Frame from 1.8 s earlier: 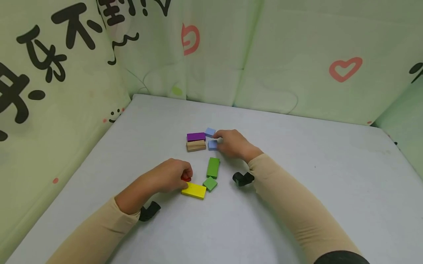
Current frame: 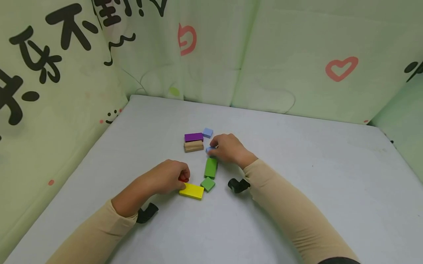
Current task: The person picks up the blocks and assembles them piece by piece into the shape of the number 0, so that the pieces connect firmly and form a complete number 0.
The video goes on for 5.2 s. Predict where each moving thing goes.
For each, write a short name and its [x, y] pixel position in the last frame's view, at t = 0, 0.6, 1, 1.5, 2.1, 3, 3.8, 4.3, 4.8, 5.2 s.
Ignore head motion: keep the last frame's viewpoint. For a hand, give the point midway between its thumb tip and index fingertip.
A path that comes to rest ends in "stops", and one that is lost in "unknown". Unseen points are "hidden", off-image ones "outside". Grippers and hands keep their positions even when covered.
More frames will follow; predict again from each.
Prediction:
right hand: [215, 149] [216, 150] [216, 147] [216, 149] [216, 149] [216, 152] [215, 167] [215, 170] stops

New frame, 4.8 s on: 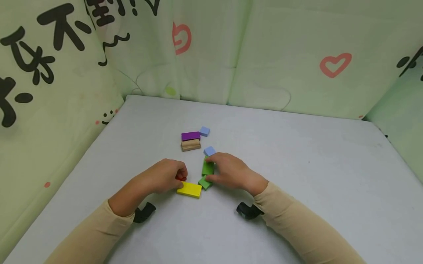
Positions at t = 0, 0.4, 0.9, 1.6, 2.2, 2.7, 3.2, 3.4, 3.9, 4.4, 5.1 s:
natural wood rectangular block: [191, 145] [191, 145] [191, 145] [191, 145] [191, 146] [193, 150] [194, 151] [194, 151] [193, 152] [190, 154] [187, 157]
left hand: [191, 182] [192, 171] [188, 146] [192, 144] [192, 147] [193, 150] [198, 149] [201, 148] [201, 150] [198, 153] [195, 155]

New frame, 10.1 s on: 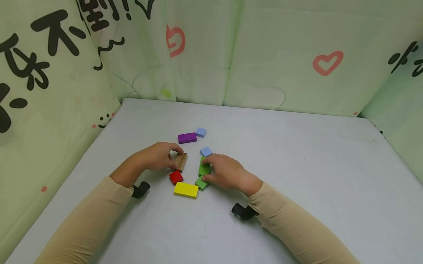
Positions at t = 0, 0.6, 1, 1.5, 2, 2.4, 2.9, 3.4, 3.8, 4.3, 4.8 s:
left hand: [187, 160] [189, 150] [197, 140] [203, 134] [208, 132] stops

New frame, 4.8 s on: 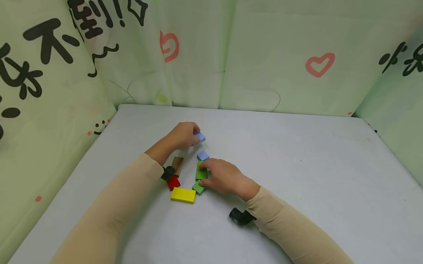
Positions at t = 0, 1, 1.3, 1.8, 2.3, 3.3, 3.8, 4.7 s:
light blue square block: [200, 137] [190, 145] [186, 147] [183, 150] stops
left hand: [206, 136] [196, 145] [193, 147] [189, 149] stops

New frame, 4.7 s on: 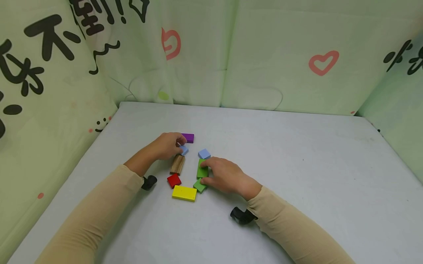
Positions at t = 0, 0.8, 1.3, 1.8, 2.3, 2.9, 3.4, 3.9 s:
left hand: [191, 147] [191, 148] [192, 147] [192, 149] [189, 155] [187, 160] [186, 163] [186, 167]

